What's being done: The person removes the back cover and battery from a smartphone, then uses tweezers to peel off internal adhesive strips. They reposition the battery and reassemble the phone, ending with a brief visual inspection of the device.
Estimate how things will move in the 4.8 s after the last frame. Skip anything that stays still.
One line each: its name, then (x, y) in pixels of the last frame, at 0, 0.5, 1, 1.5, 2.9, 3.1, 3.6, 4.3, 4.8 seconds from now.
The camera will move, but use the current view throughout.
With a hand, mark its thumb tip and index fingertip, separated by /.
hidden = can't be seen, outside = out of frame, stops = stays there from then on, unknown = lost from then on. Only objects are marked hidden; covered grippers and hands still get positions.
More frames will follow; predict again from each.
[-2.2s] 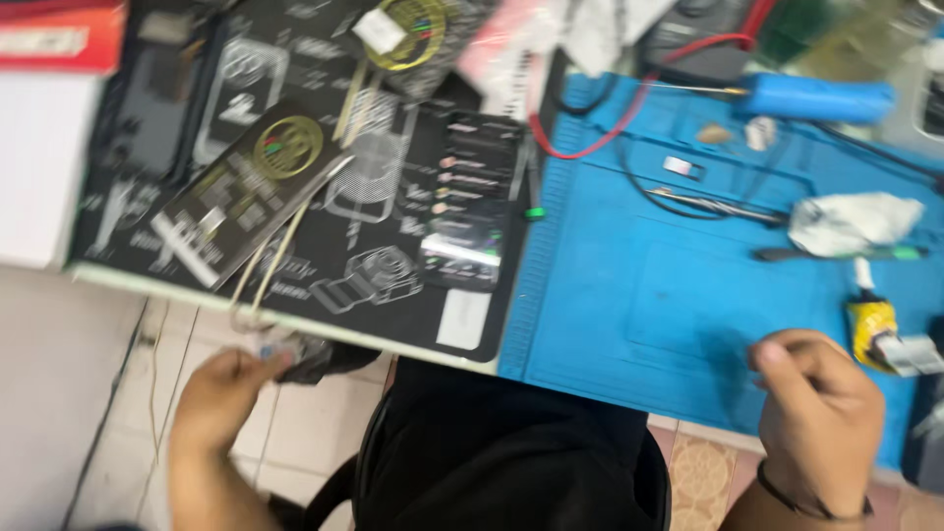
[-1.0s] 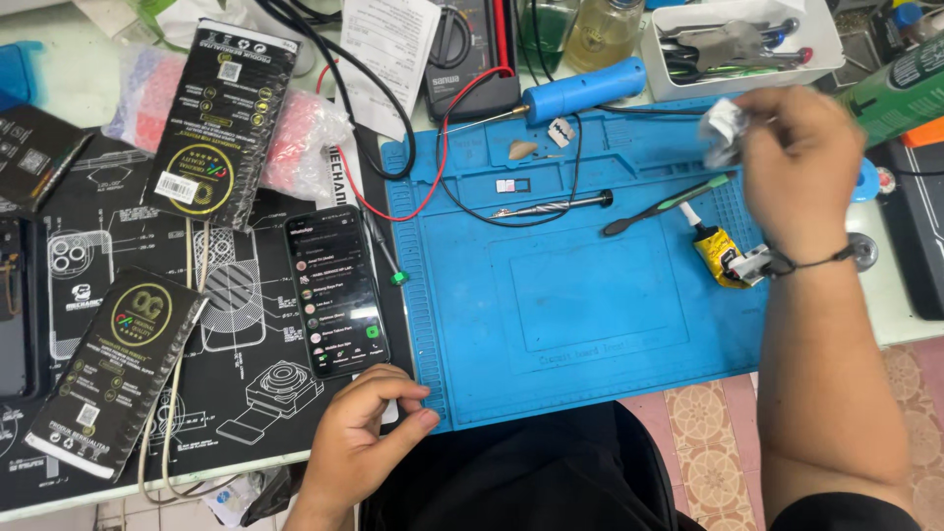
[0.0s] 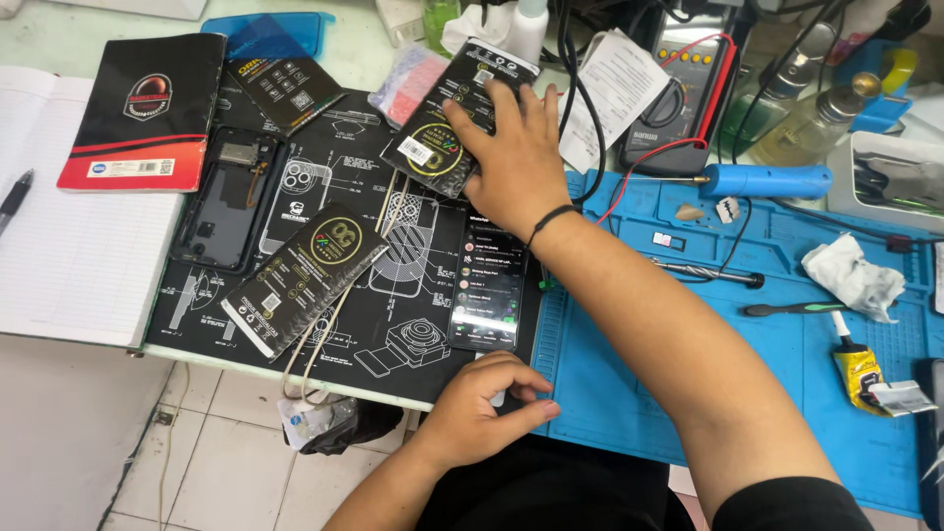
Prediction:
black padded pouch with gold logo: (459, 115) (461, 95) (652, 371) (705, 383) (499, 242) (439, 208) (415, 205) stops
smartphone without back cover: hidden hidden hidden (749, 389) (892, 406) (830, 395) (679, 393) (664, 395) (662, 391)
yellow-edged phone battery: hidden hidden hidden hidden (854, 416) (803, 416) (692, 409) (680, 398) (680, 395)
left hand: (552, 415)/(547, 393) (550, 420)/(543, 401) (694, 433)/(628, 286) (718, 435)/(708, 317) (512, 307)/(540, 198) (513, 303)/(507, 178) (635, 447)/(632, 352) (628, 436)/(628, 337) (626, 430)/(628, 340)
right hand: (475, 171)/(442, 101) (486, 134)/(449, 82) (615, 392)/(651, 358) (774, 437)/(780, 410) outside outside (621, 346)/(626, 324) (681, 451)/(672, 360) (690, 448)/(694, 363)

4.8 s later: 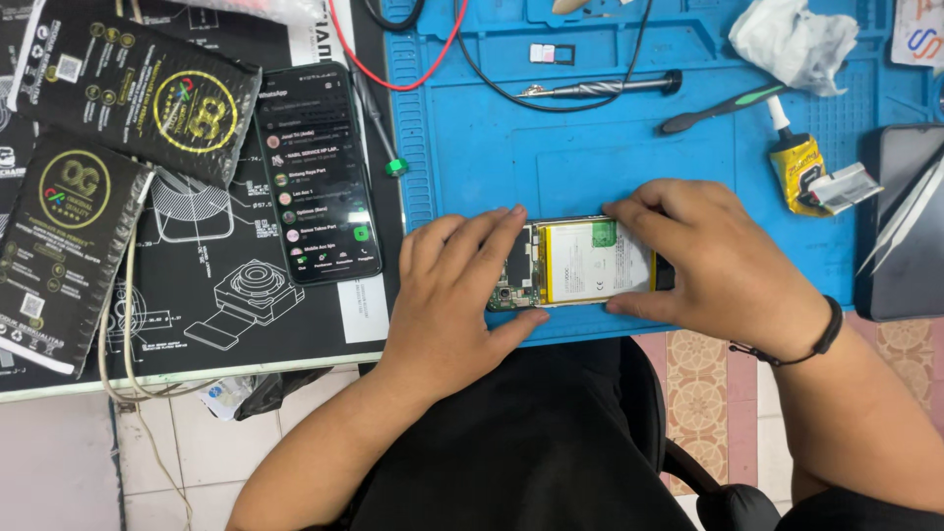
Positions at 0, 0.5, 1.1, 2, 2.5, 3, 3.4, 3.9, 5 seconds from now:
smartphone without back cover: (575, 261) (581, 263) (637, 215) (589, 228) (613, 210) (627, 214) (627, 211) (650, 224) (628, 266)
yellow-edged phone battery: (596, 260) (600, 262) (645, 208) (597, 212) (619, 208) (628, 221) (635, 231) (643, 243) (635, 247)
left hand: (541, 318)/(517, 211) (551, 284)/(528, 205) (583, 238)/(578, 236) (518, 240)/(591, 225) (574, 269)/(598, 179) (586, 270)/(603, 185) (577, 273)/(608, 182) (594, 274)/(637, 191) (635, 275)/(652, 191)
right hand: (619, 313)/(609, 215) (616, 314)/(614, 214) (692, 226)/(712, 134) (566, 262)/(601, 244) (598, 269)/(653, 239) (612, 290)/(648, 250) (594, 294)/(614, 261) (594, 297)/(618, 306) (580, 314)/(591, 297)

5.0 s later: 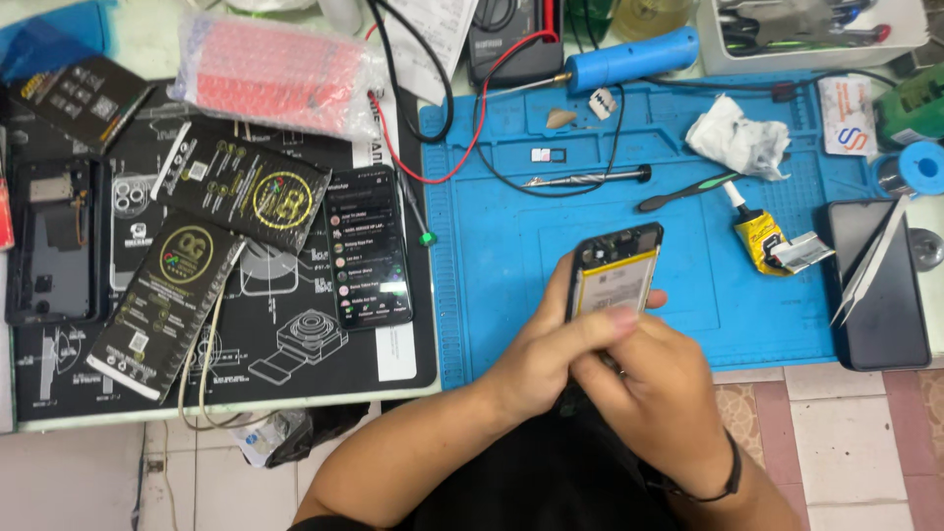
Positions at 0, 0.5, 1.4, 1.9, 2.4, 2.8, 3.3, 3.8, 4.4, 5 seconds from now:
smartphone without back cover: (609, 310) (598, 348) (543, 384) (571, 368) (590, 344) (581, 367) (575, 346) (559, 380) (551, 379) (579, 368)
yellow-edged phone battery: (614, 295) (602, 332) (551, 381) (578, 374) (595, 349) (587, 358) (580, 351) (567, 383) (557, 384) hidden
left hand: (610, 313)/(626, 253) (592, 330)/(619, 261) (539, 427)/(513, 314) (553, 420)/(556, 296) (569, 403)/(577, 271) (562, 393)/(564, 294) (564, 379)/(561, 299) (564, 410)/(575, 333) (557, 419)/(571, 339) (573, 412)/(605, 348)
right hand: (574, 350)/(583, 336) (590, 378)/(586, 372) (544, 481)/(561, 424) (584, 437)/(566, 428) (576, 433)/(575, 403) (578, 420)/(582, 400) (567, 414)/(574, 393) (574, 406)/(580, 412) (564, 426)/(592, 424) (580, 405)/(600, 407)

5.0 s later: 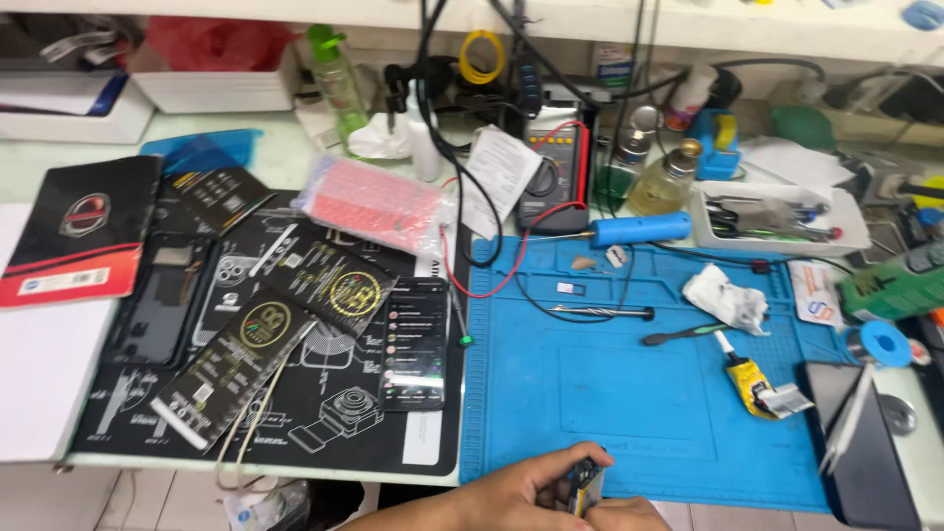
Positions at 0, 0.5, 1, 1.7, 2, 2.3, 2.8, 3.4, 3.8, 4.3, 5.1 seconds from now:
smartphone without back cover: (584, 487) (595, 484) (585, 495) outside outside outside outside outside outside outside outside
yellow-edged phone battery: hidden hidden hidden outside (578, 523) outside outside outside outside outside (584, 528)
left hand: (577, 527)/(611, 467) (588, 516)/(617, 464) outside/(609, 473) outside/(608, 474) outside/(608, 469) outside/(592, 481) outside/(599, 497) outside/(600, 501) outside/(602, 500) outside/(611, 465) outside/(612, 465)

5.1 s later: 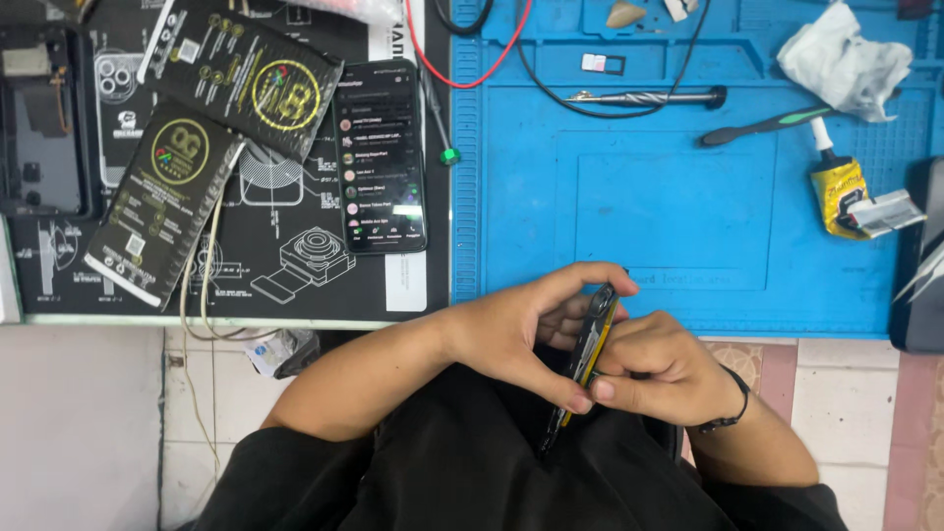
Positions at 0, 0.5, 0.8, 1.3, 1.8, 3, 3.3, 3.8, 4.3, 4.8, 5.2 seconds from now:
smartphone without back cover: (581, 364) (553, 345) (542, 345) (549, 350) (485, 290) (479, 270) (526, 280) (590, 268) (578, 257) (595, 245) (595, 245)
yellow-edged phone battery: (593, 358) (640, 342) (627, 338) (605, 434) (718, 241) (780, 226) stops
left hand: (576, 407)/(631, 295) (555, 340)/(593, 253) (533, 293)/(570, 251) (550, 290)/(589, 265) (450, 226)/(483, 192) (416, 248)/(419, 193) (503, 354)/(446, 251) (555, 373)/(566, 338) (554, 355)/(565, 308) (559, 353)/(559, 302) (557, 320)/(558, 299)
right hand: (598, 389)/(619, 394) (695, 352)/(691, 348) (643, 339)/(637, 290) (638, 428)/(611, 401) (681, 287)/(682, 237) (692, 288)/(720, 255) (647, 290)/(624, 251) (638, 171)/(620, 152) (893, 181)/(903, 167) outside outside

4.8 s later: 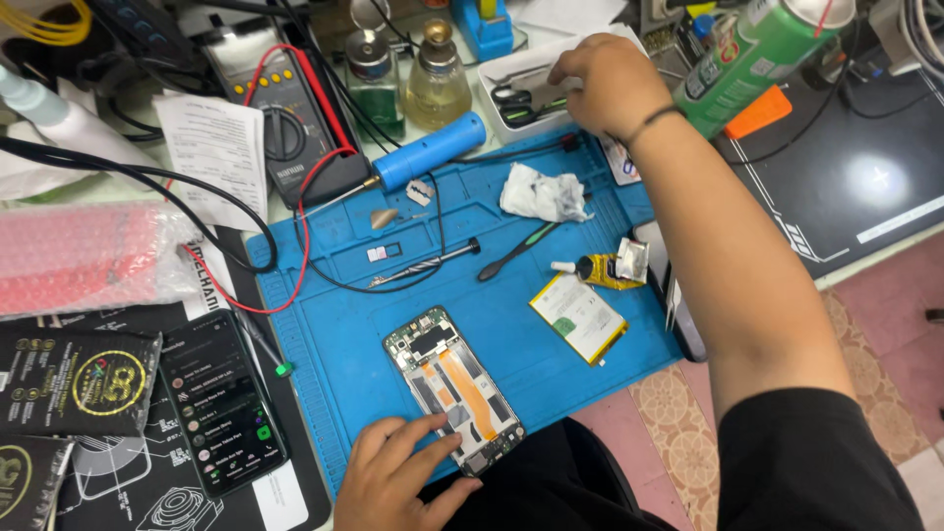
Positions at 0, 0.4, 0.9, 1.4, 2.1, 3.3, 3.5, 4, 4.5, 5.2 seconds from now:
smartphone without back cover: (454, 391) (454, 391) (454, 391) (454, 391) (454, 391) (454, 391) (454, 391) (461, 374) stops
slim metal blade tool: hidden hidden hidden hidden (554, 115) (598, 363) (605, 351) (517, 388) (511, 398) (512, 407)
left hand: (472, 491)/(452, 442) (465, 454)/(458, 433) (467, 448)/(469, 437) (468, 447)/(468, 434) (468, 448)/(469, 433) (473, 490)/(453, 438) (473, 488)/(455, 438) stops
right hand: (561, 87)/(542, 69) (543, 61)/(573, 29) (564, 94)/(556, 86) (534, 97)/(575, 98) (561, 123)/(558, 106) (588, 340)/(562, 314) (576, 370)/(558, 345) (466, 368)/(477, 359) (463, 377)/(471, 368) (464, 381)/(471, 374)

